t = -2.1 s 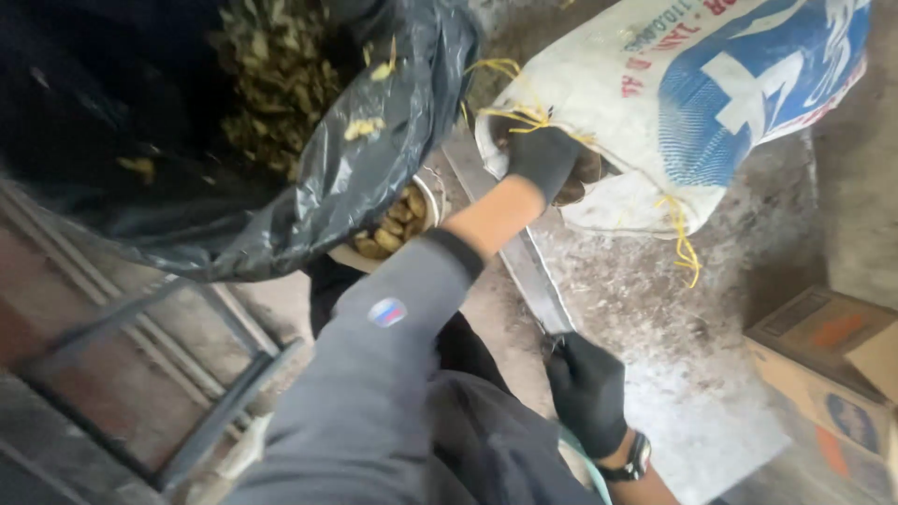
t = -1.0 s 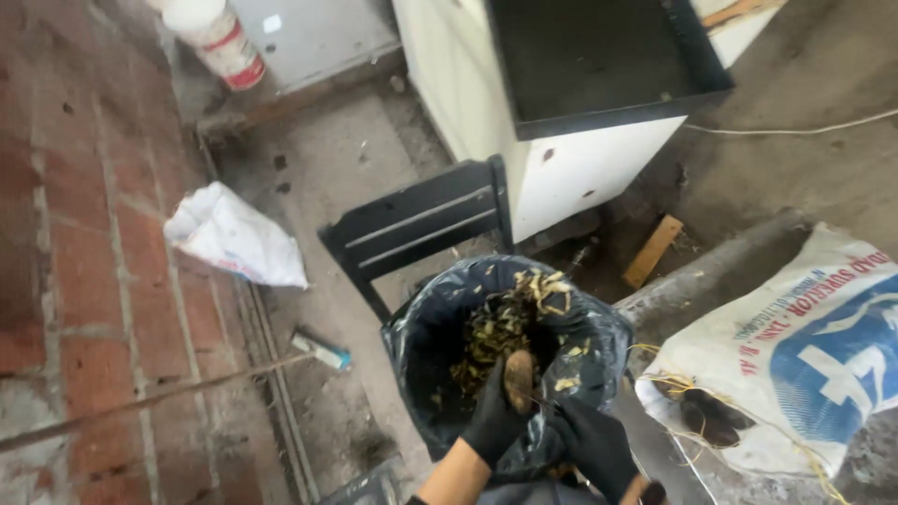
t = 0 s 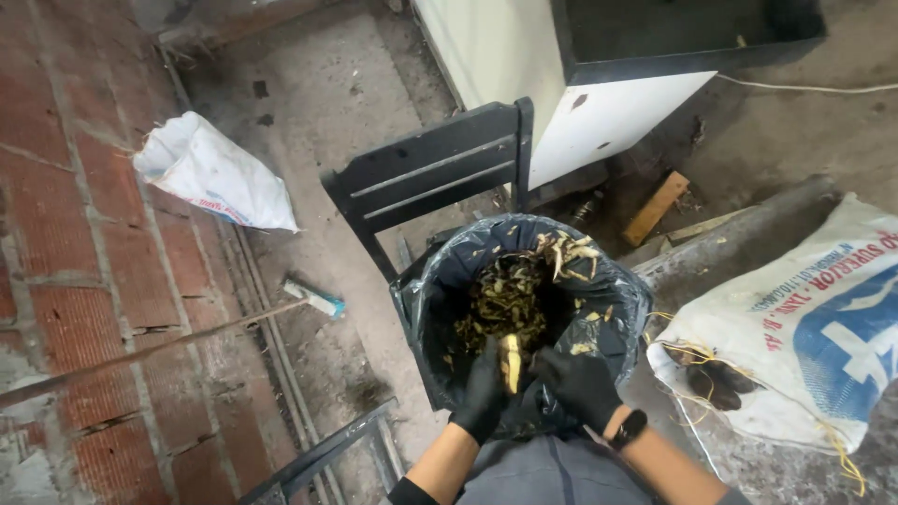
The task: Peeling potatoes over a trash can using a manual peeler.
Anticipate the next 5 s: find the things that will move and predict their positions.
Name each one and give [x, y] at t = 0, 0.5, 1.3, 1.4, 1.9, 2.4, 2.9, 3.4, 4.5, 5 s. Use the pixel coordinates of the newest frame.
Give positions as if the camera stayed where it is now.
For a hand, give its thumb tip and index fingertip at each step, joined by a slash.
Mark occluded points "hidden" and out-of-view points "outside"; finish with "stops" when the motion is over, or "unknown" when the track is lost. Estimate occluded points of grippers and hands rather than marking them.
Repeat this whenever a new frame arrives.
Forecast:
oval potato: [511, 362] [513, 369] [504, 364] [506, 364] [494, 367] [498, 373] [503, 373] [506, 383] [499, 381] [497, 382]
manual vegetable peeler: [530, 359] [532, 344] [527, 386] [526, 392] [515, 358] [532, 361] [529, 353] [531, 357] [529, 360] [516, 374]
left hand: [491, 342]/[512, 364] [500, 335]/[535, 337] [484, 340]/[513, 341] [485, 345]/[507, 344] [485, 347]/[500, 346] [479, 352]/[502, 354] [485, 354]/[506, 349] [489, 364]/[511, 361] [494, 362]/[510, 359] [493, 362]/[503, 364]
right hand: [536, 363]/[542, 359] [537, 352]/[541, 347] [537, 386]/[540, 376] [528, 408]/[533, 395] [515, 367]/[531, 364] [538, 373]/[539, 364] [534, 365]/[535, 361] [534, 367]/[541, 366] [538, 375]/[539, 371] [523, 393]/[533, 384]

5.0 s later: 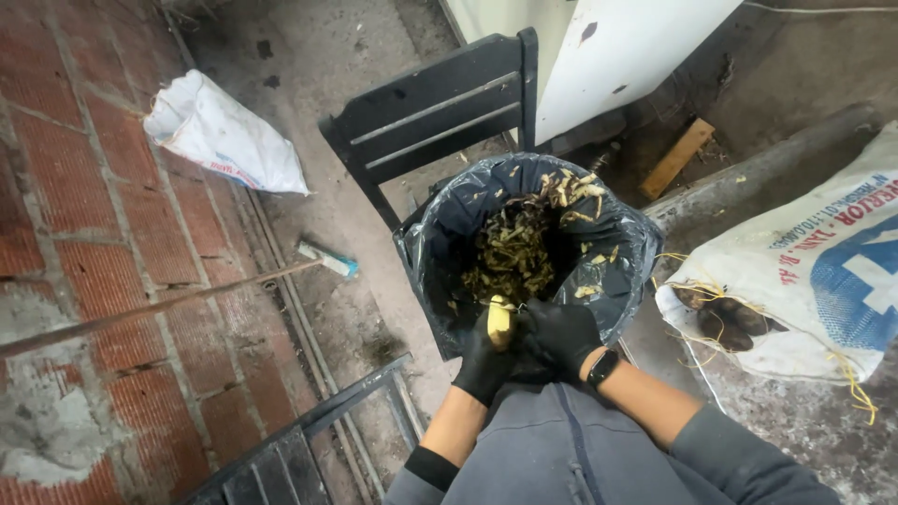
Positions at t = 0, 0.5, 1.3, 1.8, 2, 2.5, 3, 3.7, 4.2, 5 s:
oval potato: [500, 323] [509, 317] [505, 326] [512, 335] [511, 337] [527, 336] [518, 336] [524, 339] [520, 341] [493, 331]
manual vegetable peeler: [516, 310] [534, 318] [543, 321] [529, 322] [525, 312] [534, 301] [539, 319] [532, 308] [538, 304] [508, 309]
left hand: [496, 303]/[506, 305] [525, 324]/[524, 315] [516, 320]/[510, 308] [496, 309]/[523, 301] [488, 313]/[513, 315] [528, 347]/[508, 310] [500, 309]/[520, 317] [500, 320]/[520, 320] [500, 324]/[511, 329] [478, 307]/[495, 307]
right hand: [522, 328]/[533, 320] [536, 317]/[542, 313] [546, 324]/[552, 311] [533, 335]/[535, 327] [532, 319]/[526, 311] [537, 310]/[541, 308] [544, 334]/[540, 324] [540, 316]/[545, 313] [548, 317]/[547, 312] [515, 314]/[526, 314]

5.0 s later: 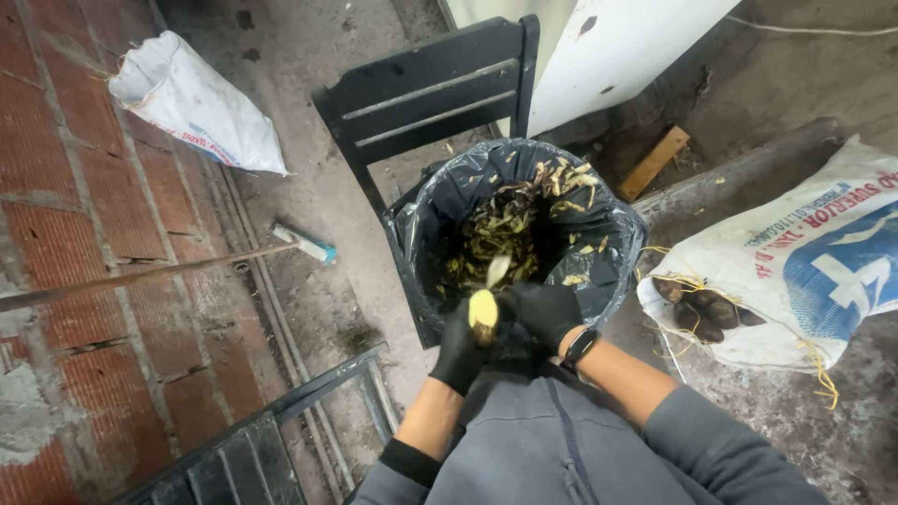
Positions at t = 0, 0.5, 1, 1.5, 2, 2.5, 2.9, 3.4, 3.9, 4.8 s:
oval potato: [483, 317] [505, 322] [496, 323] [493, 326] [493, 322] [493, 319] [493, 324] [498, 327] [496, 331] [506, 333]
manual vegetable peeler: [501, 295] [524, 298] [525, 291] [519, 305] [518, 301] [523, 314] [537, 300] [525, 321] [531, 313] [537, 301]
left hand: [469, 293]/[486, 293] [487, 301]/[511, 295] [486, 297]/[507, 303] [479, 308]/[483, 312] [474, 309]/[478, 305] [486, 319]/[481, 300] [470, 296]/[489, 301] [476, 300]/[501, 303] [471, 303]/[498, 303] [489, 313]/[508, 311]
right hand: [508, 299]/[519, 300] [534, 309]/[524, 299] [531, 302]/[528, 299] [526, 318]/[523, 309] [526, 314]/[531, 319] [523, 337]/[525, 315] [541, 301]/[542, 315] [529, 321]/[536, 317] [537, 315]/[537, 312] [540, 311]/[535, 305]

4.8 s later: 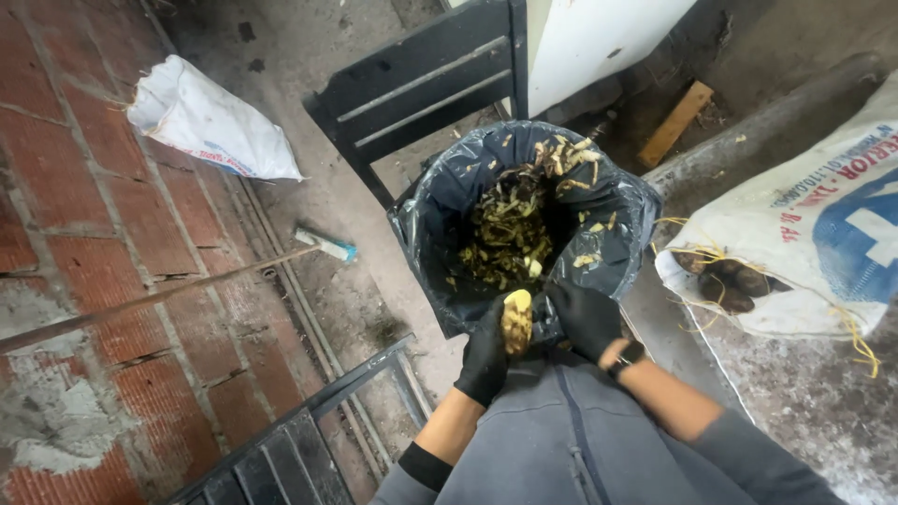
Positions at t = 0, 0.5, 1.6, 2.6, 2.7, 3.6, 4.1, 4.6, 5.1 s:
oval potato: [516, 321] [514, 313] [510, 301] [518, 299] [527, 308] [517, 309] [512, 312] [505, 314] [507, 322]
manual vegetable peeler: [546, 286] [553, 273] [558, 297] [544, 314] [555, 295] [547, 298] [545, 306] [536, 305] [538, 297]
left hand: [497, 302]/[517, 298] [498, 295]/[514, 288] [523, 330]/[499, 275] [538, 313]/[516, 279] [541, 317]/[522, 281] [516, 309]/[514, 286] [500, 307]/[511, 291] [499, 317]/[501, 303] [492, 317]/[510, 306]
right hand: [549, 296]/[544, 290] [558, 281]/[559, 286] [559, 300]/[566, 294] [556, 310]/[561, 300] [560, 312]/[559, 302] [553, 327]/[556, 306] [553, 314]/[552, 309] [542, 310]/[542, 303] [549, 310]/[547, 301]

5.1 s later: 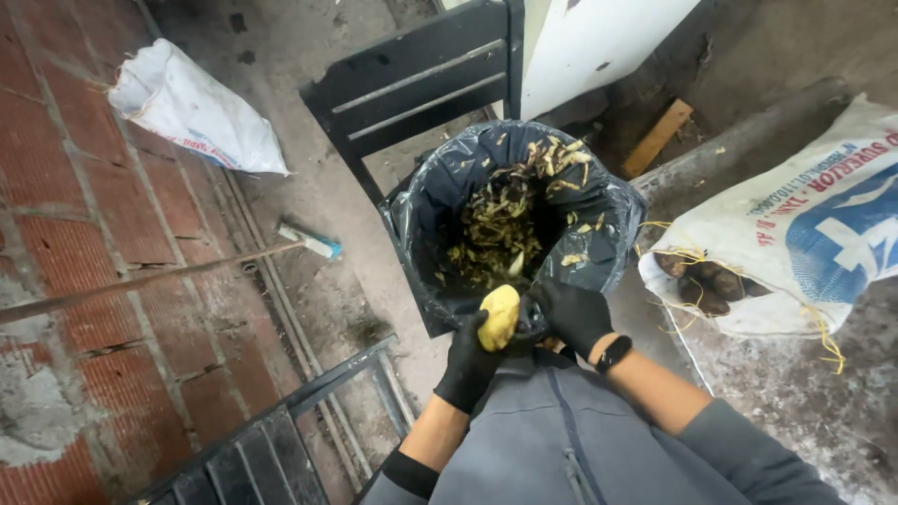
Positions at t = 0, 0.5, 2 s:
manual vegetable peeler: [529, 292] [524, 294] [506, 331]
left hand: [484, 311]/[501, 302] [479, 326]/[503, 309] [500, 337]/[491, 308]
right hand: [540, 305]/[538, 297] [534, 304]/[530, 301] [512, 335]/[521, 323]

